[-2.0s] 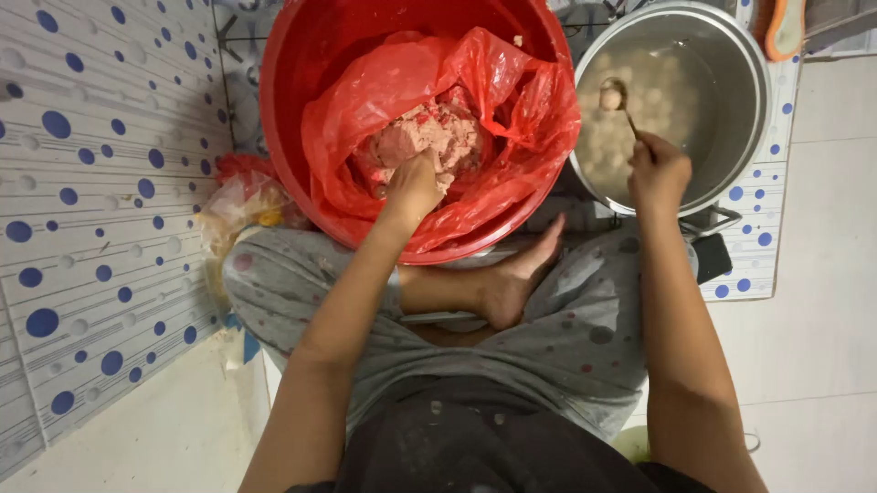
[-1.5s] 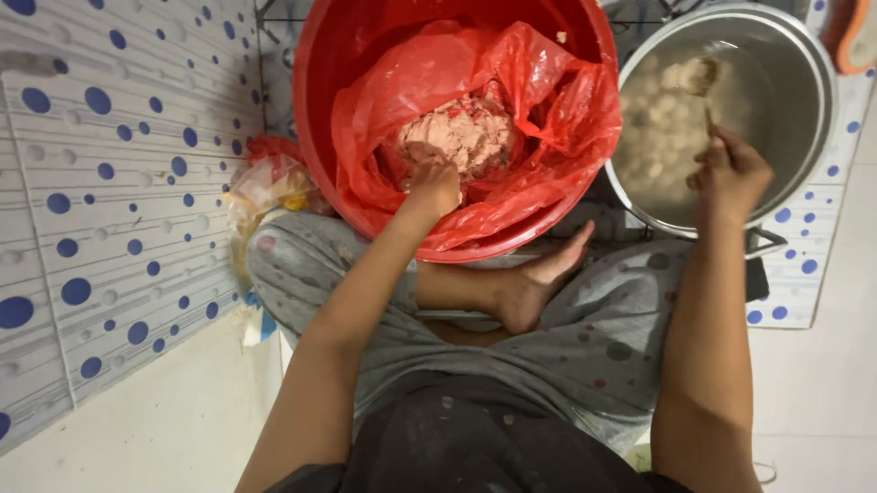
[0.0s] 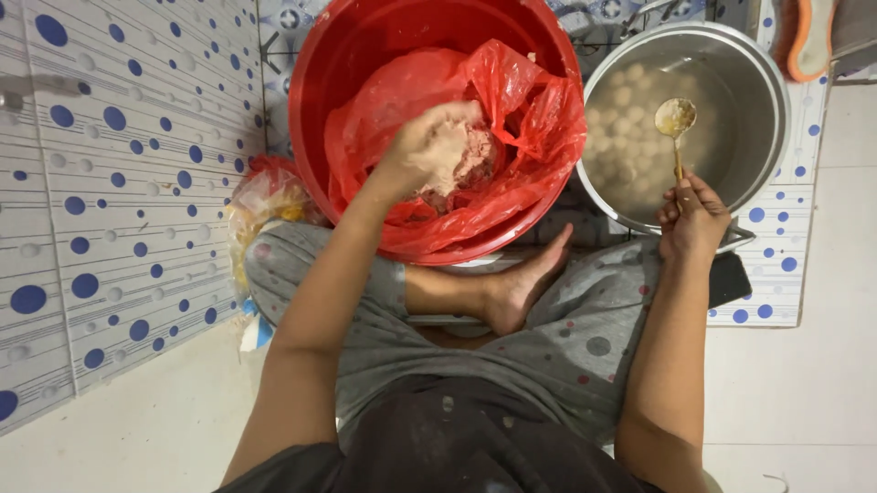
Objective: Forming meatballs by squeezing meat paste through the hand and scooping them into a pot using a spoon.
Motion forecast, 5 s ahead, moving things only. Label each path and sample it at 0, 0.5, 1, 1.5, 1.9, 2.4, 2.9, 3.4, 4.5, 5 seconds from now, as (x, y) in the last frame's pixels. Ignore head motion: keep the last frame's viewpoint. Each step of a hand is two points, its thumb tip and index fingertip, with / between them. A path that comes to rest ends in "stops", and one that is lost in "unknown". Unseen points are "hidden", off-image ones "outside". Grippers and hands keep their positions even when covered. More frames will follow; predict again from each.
gold metal spoon: (677, 145) (675, 147) (696, 145) (694, 143) (691, 143) (660, 119) (512, 131) (487, 164) (664, 180) (642, 167)
pink meat paste: (448, 153) (434, 152) (441, 149) (445, 138) (442, 139) (444, 146) (452, 143) (442, 149) (451, 154) (429, 160)
round meatball: hidden hidden hidden hidden (447, 126) (447, 135) (455, 131) (467, 148) hidden hidden
left hand: (461, 138)/(475, 117) (456, 136)/(434, 124) (474, 141)/(456, 128) (481, 133)/(473, 122) (481, 140)/(467, 129) (484, 144)/(466, 142) (489, 139)/(481, 130) (477, 157)/(473, 151) (451, 181)/(458, 170) (414, 132)/(419, 132)
right hand: (680, 179)/(678, 171) (676, 179)/(680, 171) (693, 178)/(693, 169) (691, 176)/(692, 165) (690, 176)/(691, 167) (663, 169)/(660, 160) (548, 188)/(531, 163) (516, 196)/(507, 186) (683, 203)/(678, 196) (650, 202)/(652, 182)

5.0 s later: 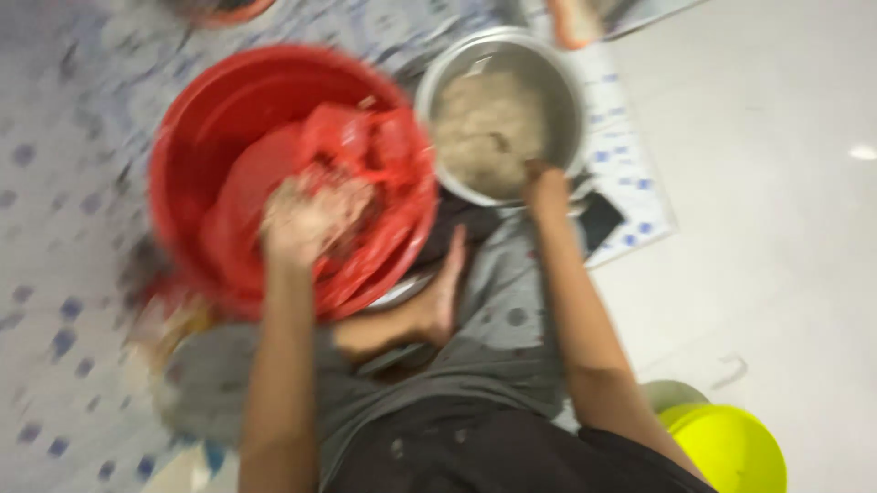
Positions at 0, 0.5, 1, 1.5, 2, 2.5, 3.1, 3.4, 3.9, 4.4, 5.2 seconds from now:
gold metal spoon: (510, 152) (459, 150) (500, 142) (527, 131) (518, 140) (506, 133) (344, 117) (289, 144) (341, 191) (518, 114) (502, 130)
pink meat paste: (322, 212) (232, 251) (270, 216) (212, 172) (260, 178) (282, 177) (271, 180) (292, 187) (302, 199) (331, 197) (308, 195)
round meatball: hidden hidden hidden hidden hidden hidden hidden (284, 168) (324, 184) (502, 110) hidden
left hand: (298, 193)/(303, 192) (177, 215)/(210, 241) (536, 288)/(525, 289) (249, 140)/(224, 151) (262, 151)/(258, 138) (299, 149)/(288, 138) (296, 160)/(281, 142) (317, 166)/(306, 164) (337, 186)/(331, 184) (332, 223)/(319, 192) (287, 182)/(285, 181)
right hand: (529, 177)/(524, 160) (472, 175)/(465, 159) (513, 169)/(509, 153) (541, 159)/(535, 145) (534, 167)/(529, 154) (528, 161)/(524, 150) (384, 144)/(370, 132) (346, 173)/(324, 163) (374, 203)/(367, 198) (533, 129)/(529, 126) (525, 156)/(520, 148)

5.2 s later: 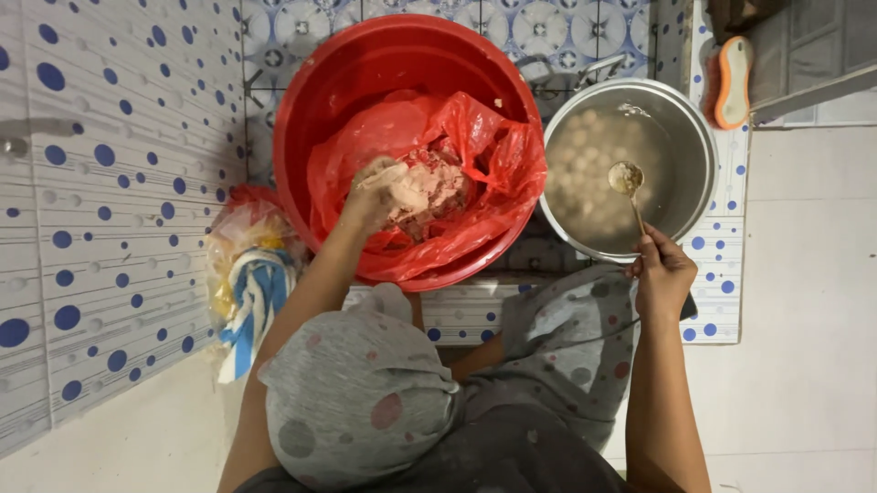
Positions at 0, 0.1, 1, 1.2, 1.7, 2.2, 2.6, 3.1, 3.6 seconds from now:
gold metal spoon: (633, 201) (627, 195) (545, 205) (548, 201) (549, 200) (552, 197) (538, 179) (453, 182) (512, 206)
round meatball: hidden hidden hidden (422, 184) (412, 179) (413, 173) (419, 175) (425, 177) (493, 183)
left hand: (401, 169)/(399, 166) (407, 168)/(403, 154) (430, 228)/(442, 190) (449, 196)/(431, 195) (443, 184)/(431, 180) (443, 184)/(433, 167) (450, 183)/(440, 168) (454, 190)/(446, 187) (448, 195)/(440, 197)
right hand: (646, 236)/(644, 226) (639, 233)/(638, 222) (563, 239)/(562, 228) (564, 238)/(564, 226) (566, 235)/(566, 224) (570, 233)/(570, 222) (560, 220)/(556, 205) (492, 230)/(476, 212) (537, 236)/(532, 230)

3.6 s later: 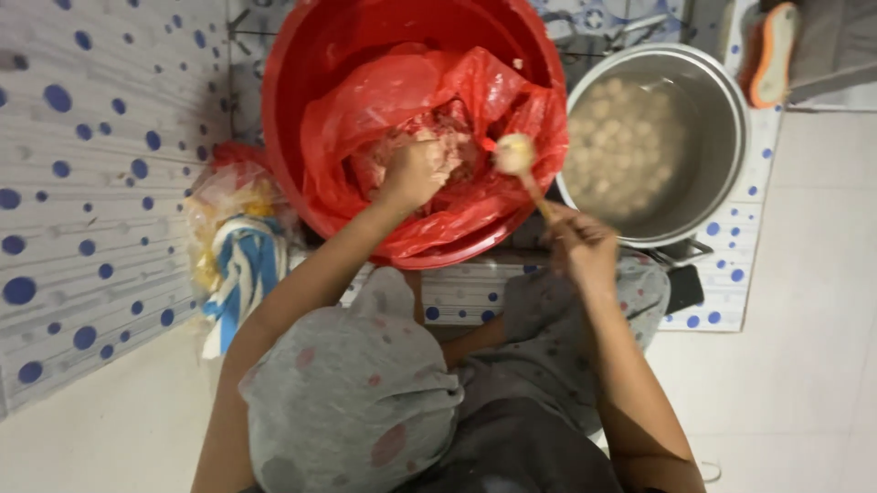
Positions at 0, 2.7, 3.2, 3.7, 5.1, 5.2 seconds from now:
gold metal spoon: (529, 182) (747, 441) (784, 480) (722, 400) (510, 160) (500, 153)
pink meat paste: (425, 155) (431, 322) (431, 322) (420, 237) (448, 176) (450, 180)
right hand: (554, 217)/(549, 210) outside/(744, 483) outside (740, 451)/(724, 443) (545, 212)/(542, 203) (534, 206)/(537, 191)

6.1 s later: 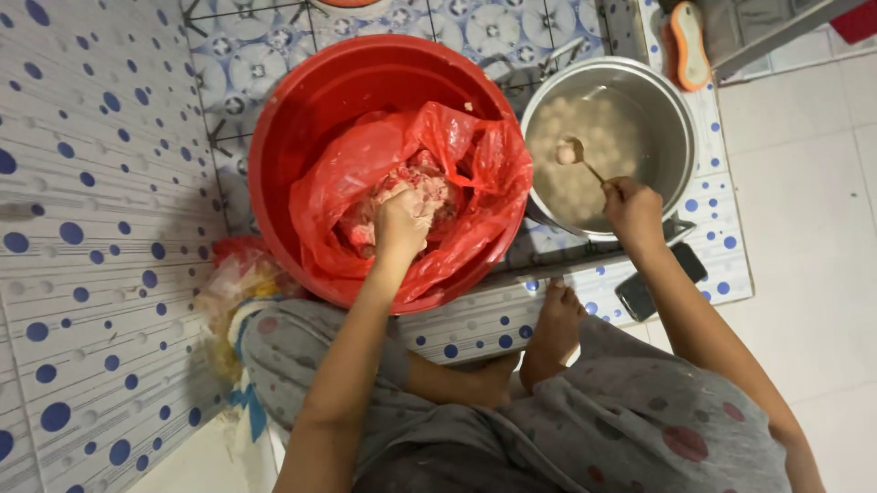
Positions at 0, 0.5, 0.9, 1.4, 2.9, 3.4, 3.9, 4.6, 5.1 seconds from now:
gold metal spoon: (586, 164) (491, 223) (466, 238) (487, 223) (487, 218) (486, 193) (446, 195) (573, 184) (505, 218)
pink meat paste: (415, 200) (410, 220) (417, 213) (403, 207) (410, 208) (415, 207) (421, 215) (412, 207) (413, 211)
round meatball: hidden hidden hidden hidden hidden hidden (415, 204) (551, 167) hidden
left hand: (426, 201)/(420, 209) (425, 201)/(412, 208) (450, 215)/(447, 207) (419, 196)/(395, 196) (412, 200)/(410, 207) (433, 201)/(427, 199) (438, 205)/(436, 214) (421, 207)/(410, 218) (421, 196)/(411, 199)
right hand: (603, 186)/(601, 185) (527, 237)/(519, 229) (496, 246)/(490, 248) (521, 244)/(513, 238) (523, 240)/(516, 235) (522, 222)/(513, 215) (492, 230)/(481, 220) (595, 208)/(587, 204) (541, 240)/(535, 233)

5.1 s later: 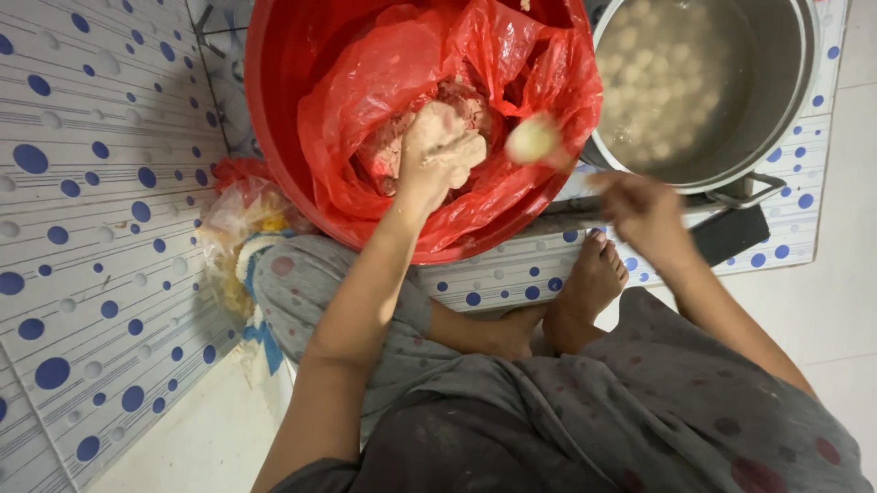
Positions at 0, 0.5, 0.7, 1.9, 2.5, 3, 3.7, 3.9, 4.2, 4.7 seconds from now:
gold metal spoon: (562, 159) (518, 186) (546, 160) (763, 71) (628, 95) (506, 134) (697, 112) (710, 115) (723, 118) (715, 128)
pink meat paste: (445, 140) (444, 142) (421, 136) (447, 141) (447, 142) (446, 141) (441, 127) (440, 127) (445, 127) (429, 128)
round meatball: hidden hidden hidden hidden hidden (457, 132) (667, 95) hidden hidden hidden
left hand: (466, 127)/(454, 132) (491, 144)/(492, 143) (434, 105)/(432, 104) (488, 143)/(480, 137) (485, 146)/(481, 132) (493, 136)/(484, 139) (438, 152)/(438, 140) (439, 150)/(431, 145) (426, 145)/(430, 130) (476, 152)/(485, 107)
right hand: (603, 191)/(596, 181) (558, 197)/(548, 197) (588, 190)/(575, 182) (779, 125)/(766, 121) (663, 144)/(654, 132) (559, 186)/(544, 171) (716, 143)/(706, 139) (728, 150)/(722, 140) (740, 152)/(733, 142) (747, 161)/(735, 153)

